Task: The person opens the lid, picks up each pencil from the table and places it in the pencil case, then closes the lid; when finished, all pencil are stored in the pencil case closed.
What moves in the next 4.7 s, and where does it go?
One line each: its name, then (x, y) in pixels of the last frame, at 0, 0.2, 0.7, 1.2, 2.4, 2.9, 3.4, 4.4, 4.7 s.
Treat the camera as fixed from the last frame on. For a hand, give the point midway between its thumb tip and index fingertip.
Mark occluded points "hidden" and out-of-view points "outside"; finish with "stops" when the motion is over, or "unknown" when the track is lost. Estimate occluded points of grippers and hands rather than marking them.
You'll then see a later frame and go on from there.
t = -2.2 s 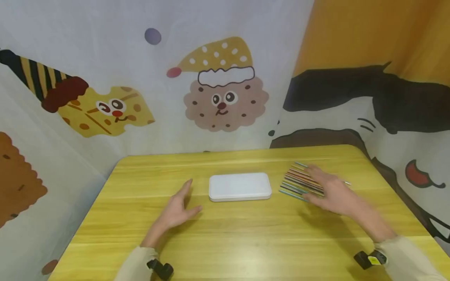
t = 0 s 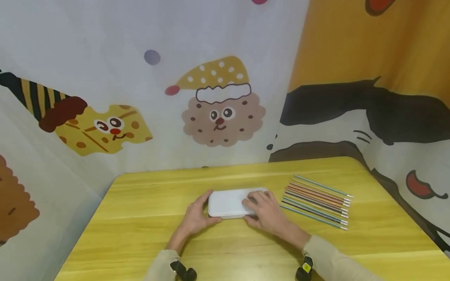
right hand: (245, 212) (245, 212) (245, 211) (245, 212) (244, 207) (254, 194) (265, 182) (266, 168) (266, 167)

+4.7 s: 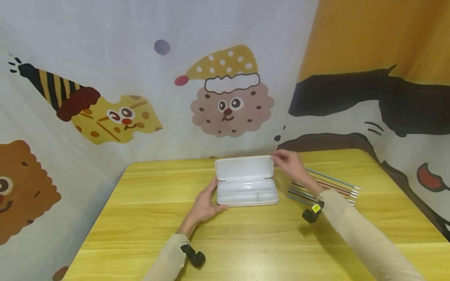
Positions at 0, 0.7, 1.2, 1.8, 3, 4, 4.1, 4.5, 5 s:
right hand: (274, 157) (273, 154) (273, 155) (273, 155) (329, 206) (337, 216) stops

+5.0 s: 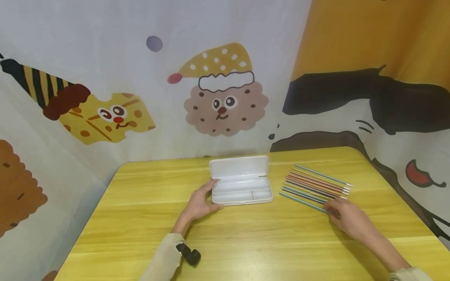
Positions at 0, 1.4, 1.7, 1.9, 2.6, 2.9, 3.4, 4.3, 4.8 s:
teal pencil: (310, 205) (251, 188) (247, 187) (244, 188) (242, 189) stops
right hand: (328, 213) (270, 188) (265, 188) (262, 188) (257, 188) (256, 188) (260, 184) (330, 206) (334, 210)

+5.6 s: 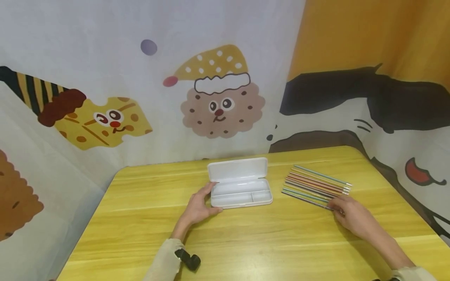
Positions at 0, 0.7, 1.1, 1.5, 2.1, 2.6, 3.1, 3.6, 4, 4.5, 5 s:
dark blue pencil: (312, 203) (298, 196) (285, 191) (269, 187) (257, 186) (248, 187) (244, 189) (241, 192) (240, 191) (240, 185) (240, 185)
right hand: (333, 211) (320, 204) (305, 196) (291, 189) (278, 186) (267, 186) (263, 186) (259, 187) (257, 188) (266, 182) (315, 193)

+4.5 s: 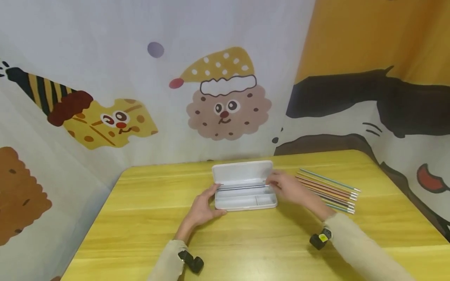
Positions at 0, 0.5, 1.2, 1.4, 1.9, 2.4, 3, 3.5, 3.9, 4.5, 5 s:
teal pencil: (323, 204) (323, 204) (318, 202) (318, 202) (318, 203) (318, 202) (312, 200) (294, 195) (281, 192) (259, 190) (246, 191)
right hand: (270, 186) (321, 198) (340, 211) (338, 212) (338, 212) (336, 210) (331, 207) (314, 200) (300, 196) (280, 192) (267, 191)

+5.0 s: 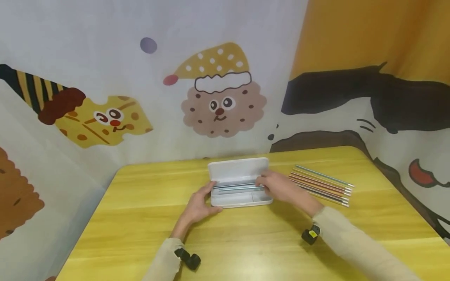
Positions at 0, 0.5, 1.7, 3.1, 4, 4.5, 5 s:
yellow pencil: (318, 197) (318, 197) hidden (316, 196) (315, 196) (312, 196) (300, 193)
right hand: (263, 187) (258, 188) (286, 184) (337, 205) (337, 204) (334, 202) (321, 200)

